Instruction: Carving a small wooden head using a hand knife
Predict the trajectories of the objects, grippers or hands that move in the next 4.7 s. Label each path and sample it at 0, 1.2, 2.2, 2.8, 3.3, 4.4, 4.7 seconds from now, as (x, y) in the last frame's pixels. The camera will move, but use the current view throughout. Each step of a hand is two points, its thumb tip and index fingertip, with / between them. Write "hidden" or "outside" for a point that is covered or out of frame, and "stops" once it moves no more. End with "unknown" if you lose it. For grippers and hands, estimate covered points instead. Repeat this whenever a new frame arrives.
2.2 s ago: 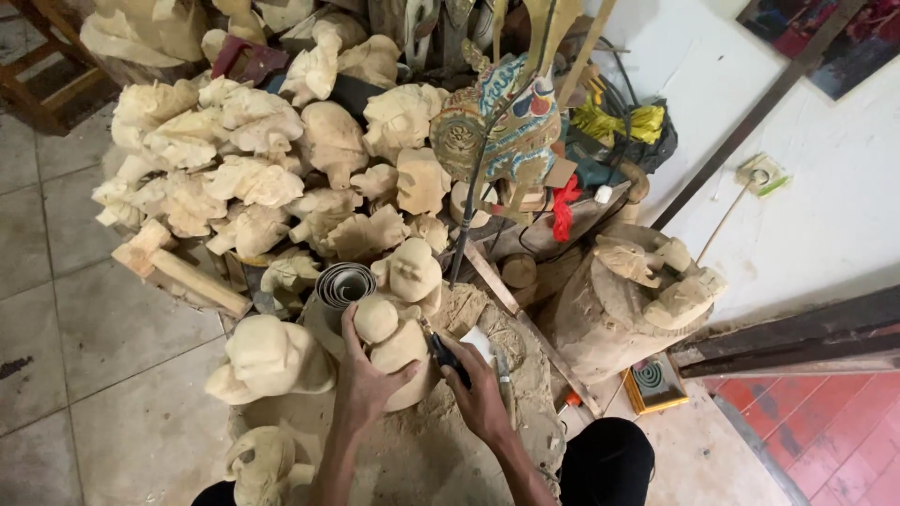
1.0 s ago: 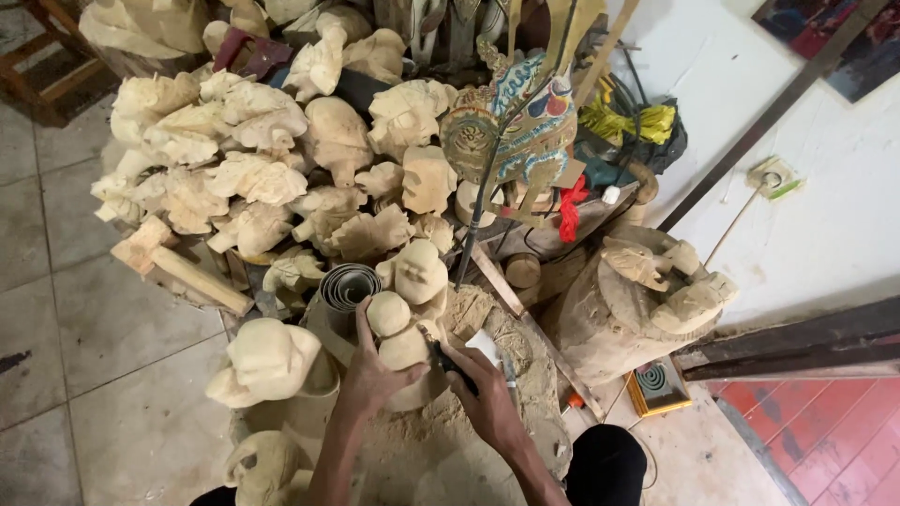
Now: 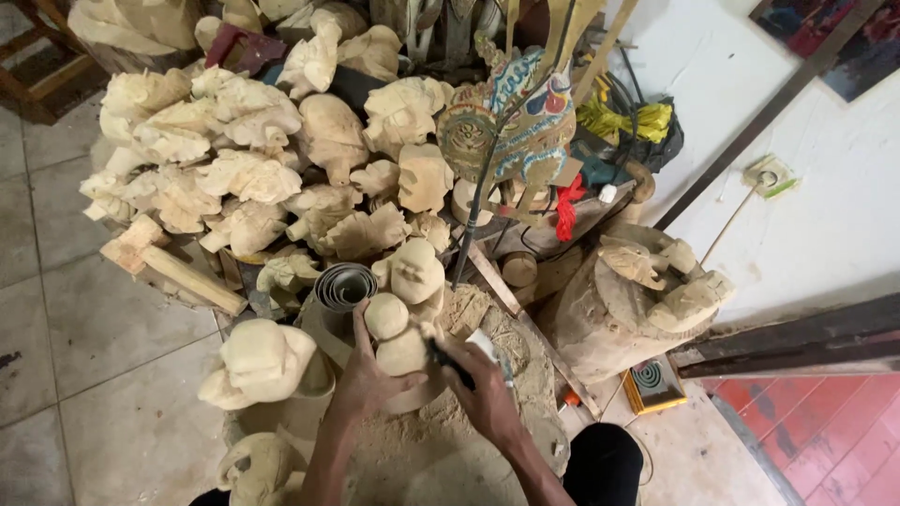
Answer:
black-handled carving tool: (450, 364) (446, 377) (457, 380) (459, 378) (445, 397) (456, 376) (454, 378)
right hand: (445, 368)/(437, 339) (436, 382)/(434, 354) (451, 383)/(448, 361) (452, 384)/(450, 361) (453, 407)/(428, 377) (451, 381)/(444, 350) (448, 384)/(439, 357)

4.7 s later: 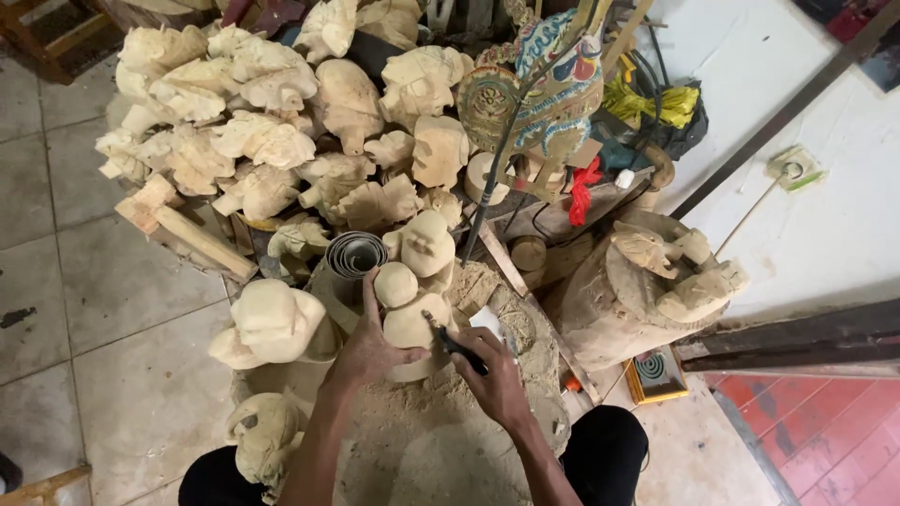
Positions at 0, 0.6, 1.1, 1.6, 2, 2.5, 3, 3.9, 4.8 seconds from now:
black-handled carving tool: (461, 350) (467, 331) (457, 332) (446, 344) (464, 322) (454, 331) (456, 339) (439, 352) (440, 337)
left hand: (430, 352)/(377, 267) (429, 356)/(373, 265) (428, 357)/(373, 266) (434, 355)/(378, 263) (392, 291)/(383, 268) stops
right hand: (454, 355)/(447, 329) (461, 331)/(454, 303) (449, 340)/(442, 317) (438, 355)/(431, 336) (462, 327)/(453, 308) (455, 340)/(444, 325) (450, 348)/(442, 333) (439, 358)/(429, 346) (438, 347)/(425, 338)

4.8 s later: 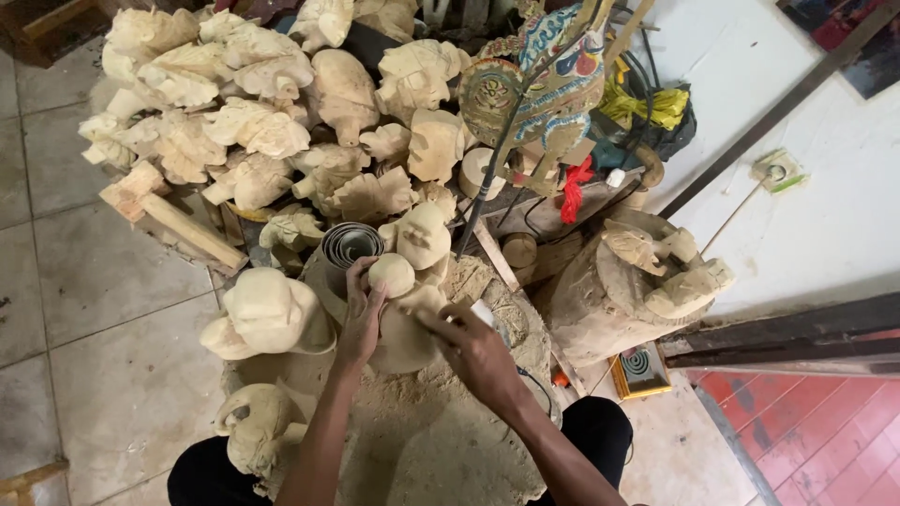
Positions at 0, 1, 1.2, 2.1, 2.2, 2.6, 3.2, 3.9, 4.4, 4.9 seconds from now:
black-handled carving tool: (437, 329) (427, 338) (429, 338) (421, 347) (426, 341) (431, 337) (440, 336) (446, 337) (452, 335) (452, 328)
left hand: (384, 279)/(378, 257) (353, 301)/(375, 264) (353, 297)/(375, 258) (343, 295)/(373, 256) (342, 297)/(376, 257) (344, 298)/(376, 258) (343, 300)/(373, 261) (347, 297)/(373, 259) (365, 294)/(378, 261) (362, 294)/(375, 258)
right hand: (435, 339)/(422, 329) (427, 349)/(414, 336) (426, 348)/(414, 336) (424, 353)/(411, 346) (423, 347)/(411, 336) (433, 348)/(420, 337) (445, 350)/(430, 332) (448, 345)/(437, 338) (451, 341)/(442, 332) (451, 338)/(445, 325)

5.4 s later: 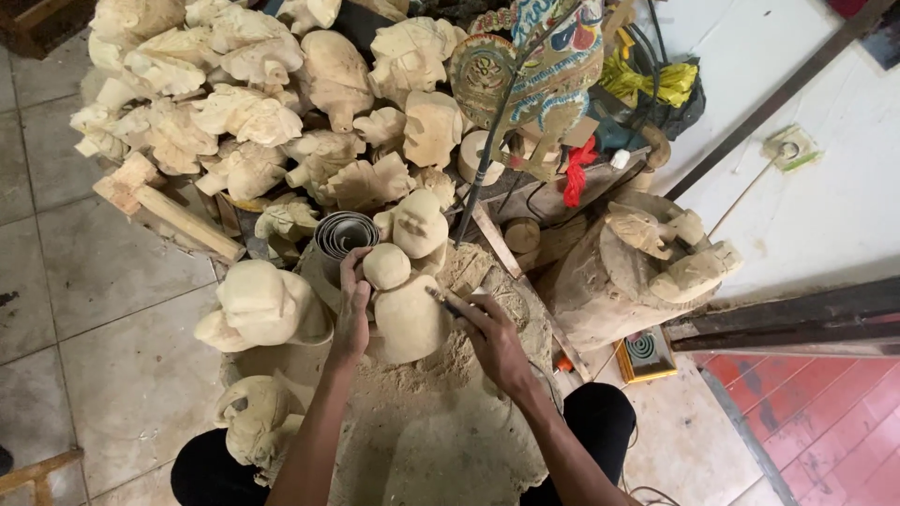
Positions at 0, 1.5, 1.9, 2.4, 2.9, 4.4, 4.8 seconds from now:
black-handled carving tool: (458, 312) (442, 328) (439, 328) (434, 332) (448, 314) (448, 314) (439, 328)
right hand: (456, 321)/(448, 302) (443, 338)/(438, 315) (439, 340)/(439, 323) (432, 342)/(425, 331) (443, 324)/(437, 310) (445, 322)/(432, 302) (436, 336)/(425, 319)

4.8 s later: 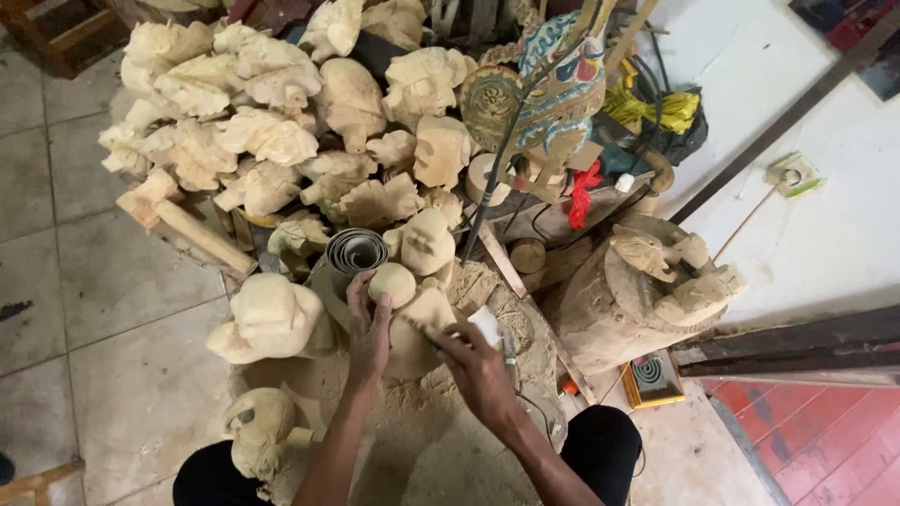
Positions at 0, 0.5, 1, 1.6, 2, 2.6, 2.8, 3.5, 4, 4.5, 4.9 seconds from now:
black-handled carving tool: (443, 344) (435, 349) (443, 353) (438, 361) (451, 351) (451, 357) (457, 348) (455, 331) (455, 329) (453, 322) (452, 330)
right hand: (440, 352)/(430, 335) (432, 358)/(416, 337) (435, 362)/(426, 345) (437, 369)/(425, 354) (450, 361)/(443, 340) (448, 365)/(439, 349) (453, 360)/(447, 343) (455, 344)/(452, 320) (457, 343)/(452, 319) (453, 332)/(447, 309) (446, 342)/(442, 321)

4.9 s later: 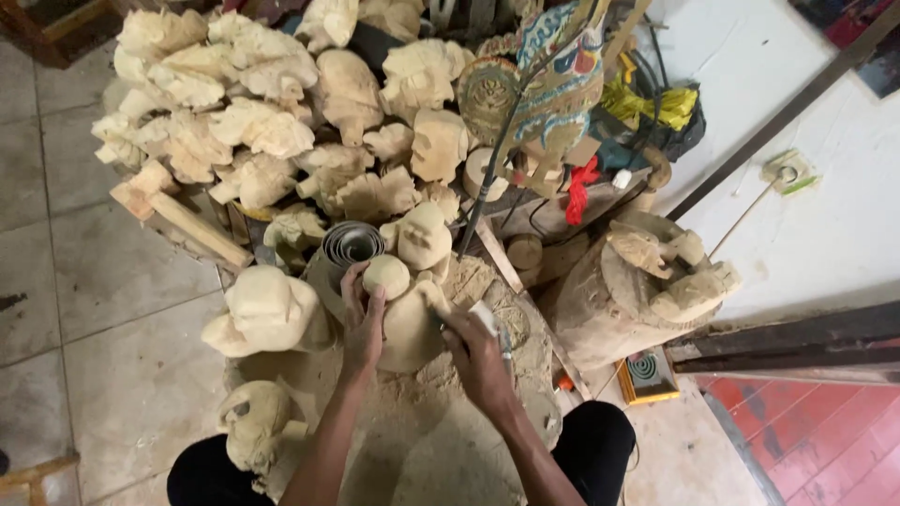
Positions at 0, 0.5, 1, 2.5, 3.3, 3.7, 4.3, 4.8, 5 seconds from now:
black-handled carving tool: (450, 325) (449, 319) (454, 322) (435, 339) (451, 316) (447, 321) (451, 313) (490, 310) (476, 320)
right hand: (445, 337)/(441, 316) (443, 327)/(437, 306) (453, 336)/(446, 316) (434, 354)/(421, 335) (447, 328)/(442, 312) (443, 336)/(439, 321) (449, 325)/(445, 309) (481, 311)/(482, 288) (467, 322)/(468, 298)

